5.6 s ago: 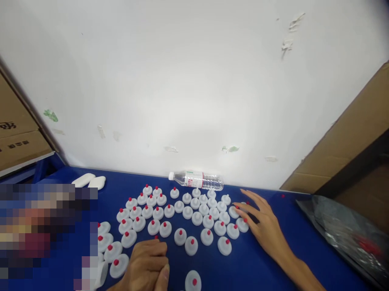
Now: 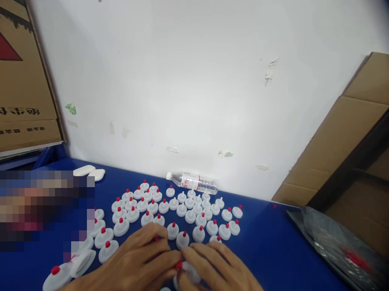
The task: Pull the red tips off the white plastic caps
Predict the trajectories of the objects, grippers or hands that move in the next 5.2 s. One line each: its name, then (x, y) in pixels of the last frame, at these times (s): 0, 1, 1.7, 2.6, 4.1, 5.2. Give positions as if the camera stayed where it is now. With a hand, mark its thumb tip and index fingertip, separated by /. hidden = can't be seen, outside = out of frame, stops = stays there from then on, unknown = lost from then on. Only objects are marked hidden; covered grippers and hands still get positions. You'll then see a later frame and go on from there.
white plastic cap: (190, 272) (219, 215) (219, 220) stops
white plastic cap: (215, 209) (215, 209) (216, 207) (226, 211) (190, 267) (186, 276)
small red tip: (179, 265) (221, 208) hidden hidden (222, 215) (222, 215)
left hand: (163, 253)/(184, 255) (158, 252)/(154, 255) (161, 250)/(156, 260) (166, 239)/(173, 244) (163, 269)/(185, 270) (171, 269)/(181, 278)
right hand: (196, 269)/(185, 265) (222, 222)/(212, 212) (222, 218)/(213, 206) (224, 218)/(223, 205) unknown

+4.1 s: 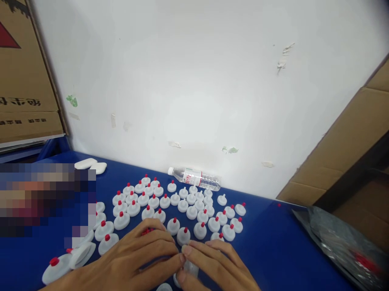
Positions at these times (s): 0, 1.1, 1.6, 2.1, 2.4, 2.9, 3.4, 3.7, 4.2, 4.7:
white plastic cap: (190, 268) (187, 278) (193, 267) (218, 203) (220, 206) (221, 213) hidden hidden hidden hidden
small red tip: hidden hidden (178, 263) (221, 194) hidden hidden hidden hidden hidden hidden
left hand: (162, 266)/(185, 267) (170, 267)/(180, 276) (171, 253)/(181, 266) (161, 236)/(178, 246) (161, 234)/(177, 246) (162, 237)/(177, 249) (162, 237)/(176, 249) (162, 237)/(177, 249) (161, 238)/(177, 250) (161, 240)/(174, 253)

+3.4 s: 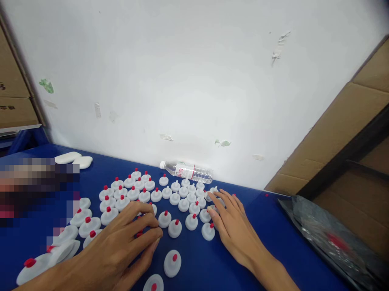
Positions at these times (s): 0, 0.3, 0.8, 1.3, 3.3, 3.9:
left hand: (151, 231)/(166, 243) (151, 231)/(166, 242) (150, 233)/(166, 244) (149, 235)/(163, 247) (148, 219)/(160, 231) (148, 227)/(147, 230)
right hand: (210, 210)/(206, 195) (209, 210)/(204, 198) (212, 210)/(207, 199) (211, 210)/(206, 201) (216, 205)/(210, 198) (217, 198)/(209, 191)

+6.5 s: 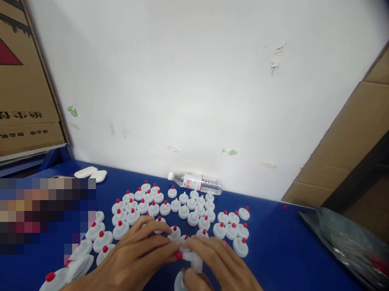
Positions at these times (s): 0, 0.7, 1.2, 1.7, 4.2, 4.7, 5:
white plastic cap: (193, 260) (233, 205) (231, 206) stops
white plastic cap: (210, 216) (210, 216) (210, 216) (211, 216) hidden (188, 287) outside
small red tip: (179, 255) (234, 199) (233, 201) stops
small red tip: hidden hidden hidden hidden hidden outside (190, 255)
left hand: (159, 246)/(180, 248) (160, 229)/(170, 236) (158, 231)/(158, 245) (154, 236)/(158, 248) unknown
right hand: (200, 264)/(186, 247) (233, 209)/(225, 203) (223, 219)/(212, 207) (213, 231)/(205, 214) unknown

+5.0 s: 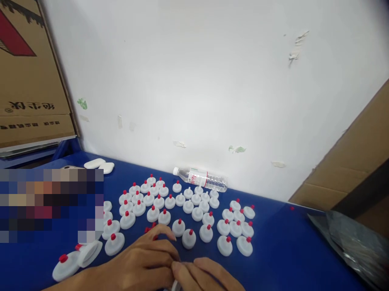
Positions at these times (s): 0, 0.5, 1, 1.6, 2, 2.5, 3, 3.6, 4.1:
white plastic cap: (177, 286) (232, 219) (224, 204) (218, 213) stops
white plastic cap: (214, 203) (214, 203) (214, 203) (214, 203) (214, 203) (213, 202) (213, 201) (197, 248) (199, 237)
small red tip: (196, 249) (220, 210) (227, 197) hidden hidden hidden (219, 209) stops
left hand: (174, 270)/(178, 290) (168, 236)/(168, 246) (162, 233)/(159, 242) (164, 238)/(162, 242) (157, 240)/(160, 239) (150, 242)/(156, 241) (166, 244)/(180, 250) (169, 243)/(182, 243) unknown

